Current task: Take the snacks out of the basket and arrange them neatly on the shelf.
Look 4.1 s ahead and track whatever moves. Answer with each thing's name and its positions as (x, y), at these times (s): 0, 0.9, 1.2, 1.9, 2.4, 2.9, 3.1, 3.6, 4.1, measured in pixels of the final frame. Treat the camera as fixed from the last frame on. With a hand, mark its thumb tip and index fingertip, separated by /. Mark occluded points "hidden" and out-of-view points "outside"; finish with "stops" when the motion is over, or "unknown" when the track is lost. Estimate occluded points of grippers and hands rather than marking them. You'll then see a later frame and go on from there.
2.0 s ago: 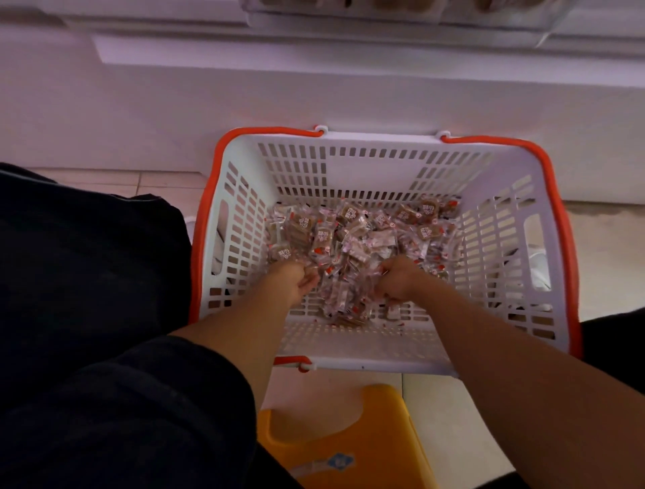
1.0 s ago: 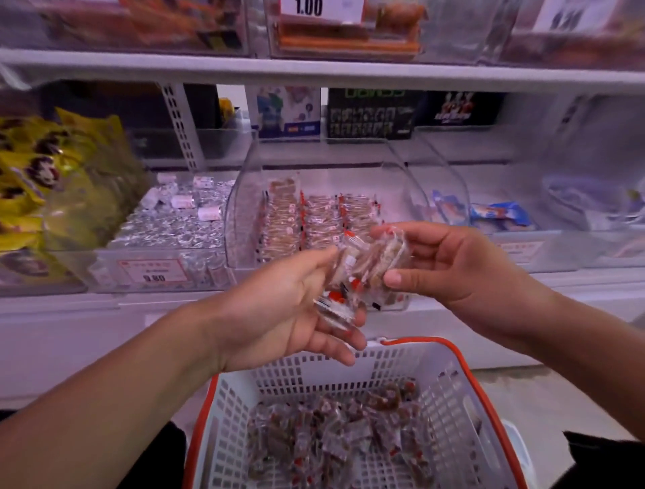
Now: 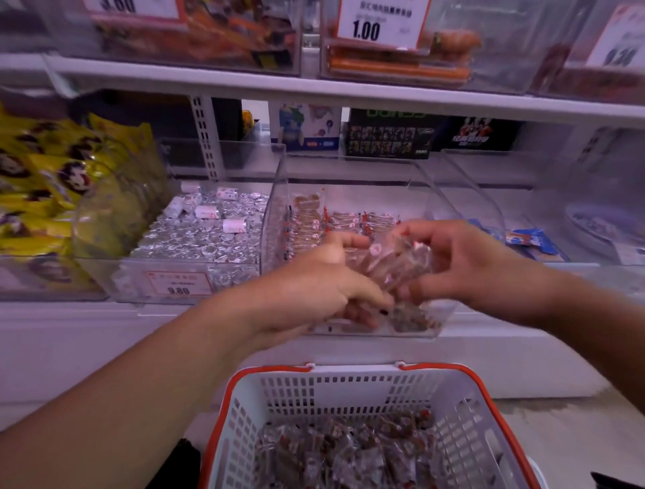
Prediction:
bunch of clear-wrapped brown snacks: (391, 266) (311, 203) stops
left hand: (380, 308)/(376, 248) (272, 234)/(250, 262) (277, 237)/(253, 264) (288, 224)/(261, 235) outside/(292, 478) (317, 470)/(264, 450) (321, 469)/(289, 450) (325, 472)/(304, 471) (342, 474)/(347, 477)
right hand: (395, 302)/(377, 262) (304, 217)/(318, 191) (309, 211)/(330, 210) (310, 188)/(320, 188) outside/(370, 450) (387, 466)/(426, 424) (374, 476)/(398, 437) (370, 480)/(372, 478) (381, 478)/(376, 478)

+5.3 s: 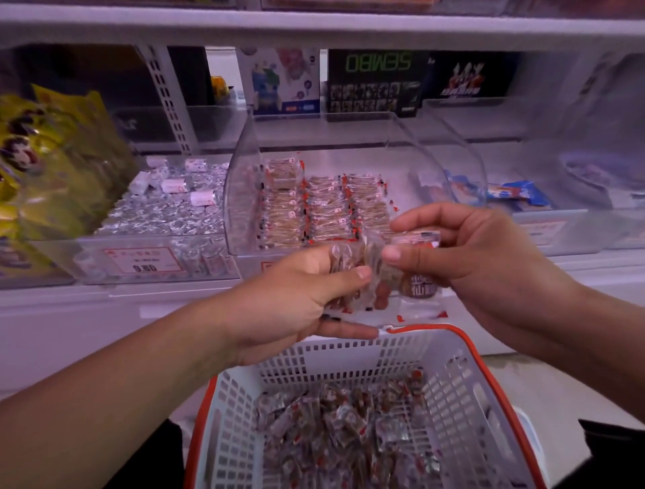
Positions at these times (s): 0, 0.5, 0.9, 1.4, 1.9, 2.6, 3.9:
bunch of clear-wrapped brown snacks: (378, 272) (358, 279) (353, 294) (323, 168) (276, 180) (280, 189) (280, 189)
left hand: (372, 273)/(390, 263) (380, 324)/(387, 273) (359, 344)/(364, 249) (242, 177)/(208, 200) (243, 226)/(223, 238) (245, 198)/(213, 207) (310, 408)/(292, 423)
right hand: (394, 263)/(389, 232) (378, 287)/(359, 239) (360, 330)/(341, 260) (323, 191)/(333, 168) (279, 193)/(284, 168) (259, 151)/(269, 154) (328, 452)/(332, 404)

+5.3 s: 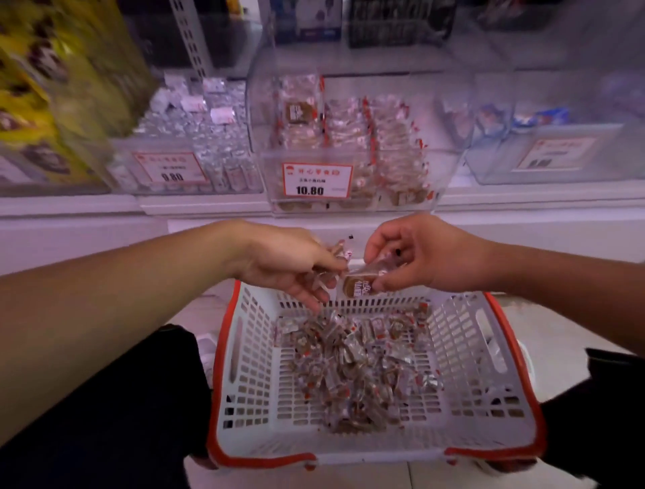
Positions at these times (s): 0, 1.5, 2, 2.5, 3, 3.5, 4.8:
bunch of clear-wrapped brown snacks: (353, 274) (369, 194) (351, 111) (292, 110) (287, 118) hidden hidden
left hand: (346, 266)/(344, 279) (377, 234)/(391, 221) (329, 63)/(314, 112) (260, 125)/(240, 139) (259, 123)/(241, 137) (253, 68)/(228, 110) (346, 376)/(319, 363)
right hand: (377, 290)/(369, 265) (376, 217)/(360, 134) (342, 140)/(351, 99) (294, 128)/(306, 104) (291, 128)/(282, 89) (279, 105)/(282, 73) (354, 393)/(387, 360)

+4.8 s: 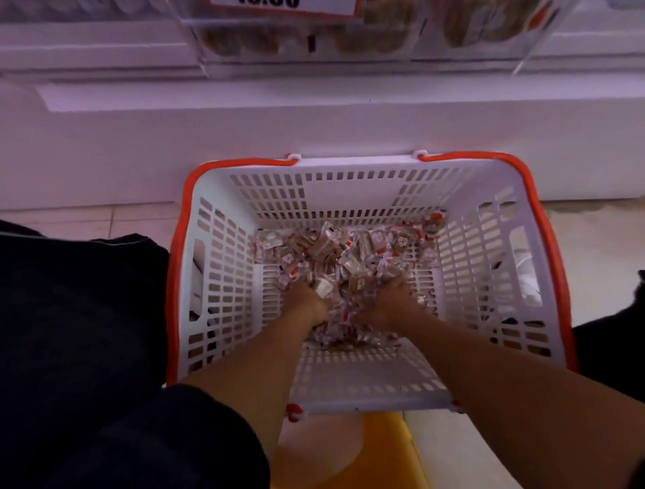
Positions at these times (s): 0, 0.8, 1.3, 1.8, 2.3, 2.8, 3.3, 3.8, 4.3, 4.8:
bunch of clear-wrapped brown snacks: hidden (341, 265) (333, 159) (350, 254) (378, 250) (367, 247) (358, 239) (449, 117) hidden hidden
left hand: (339, 300)/(308, 283) (322, 266)/(312, 260) (339, 140)/(345, 165) (352, 276)/(359, 253) (384, 280)/(394, 261) (360, 286)/(391, 249) (374, 272)/(376, 249) (471, 155)/(471, 170) (500, 153)/(453, 107) unknown
right hand: (347, 316)/(385, 279) (363, 278)/(365, 267) (412, 139)/(411, 120) (399, 316)/(403, 307) (432, 338)/(425, 325) (413, 341)/(408, 319) (409, 351)/(403, 340) (526, 188)/(507, 97) (451, 74)/outside unknown

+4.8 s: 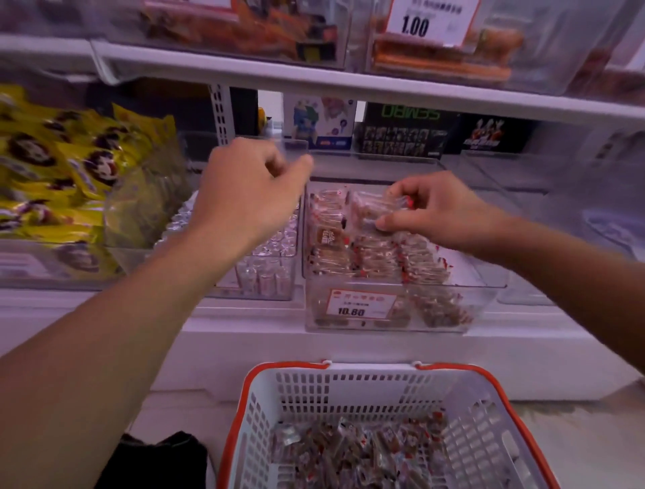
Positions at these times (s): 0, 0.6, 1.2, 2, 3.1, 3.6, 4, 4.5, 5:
bunch of clear-wrapped brown snacks: (373, 214) (331, 245) (336, 253) stops
bunch of clear-wrapped brown snacks: hidden hidden hidden hidden outside outside (431, 389) (458, 334) (468, 327)
left hand: (315, 153)/(294, 193) (313, 232)/(294, 253) (313, 219)/(285, 240) outside outside outside (393, 373)/(419, 364) (467, 316)/(494, 347) (480, 316)/(498, 332)
right hand: (373, 228)/(380, 219) (331, 251)/(324, 206) (332, 226)/(328, 192) outside/(401, 484) outside outside (472, 396)/(444, 379) (480, 329)/(467, 308) (499, 352)/(481, 309)

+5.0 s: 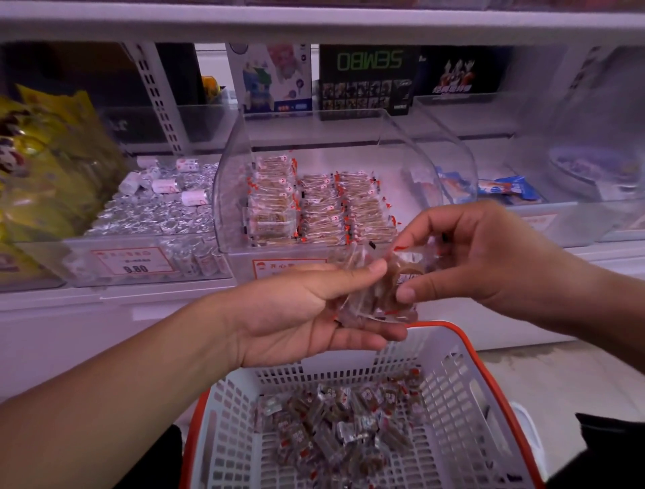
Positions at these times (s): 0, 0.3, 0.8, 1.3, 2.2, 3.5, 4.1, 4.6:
bunch of clear-wrapped brown snacks: (381, 284) (366, 281) (347, 282) (333, 268) (277, 232) hidden hidden (274, 204)
bunch of clear-wrapped brown snacks: hidden hidden hidden hidden hidden hidden (326, 443) (337, 402)
left hand: (387, 271)/(416, 286) (380, 263)/(411, 288) (387, 341)/(392, 296) (343, 206)/(354, 254) (233, 215)/(215, 234) (306, 430)/(259, 440) (313, 449)/(288, 455) (327, 408)/(326, 404)
right hand: (408, 308)/(396, 263) (389, 287)/(361, 244) (358, 286)/(335, 241) (343, 294)/(323, 261) (267, 243)/(252, 199) (341, 470)/(374, 402) (344, 448)/(359, 453) (379, 414)/(380, 410)

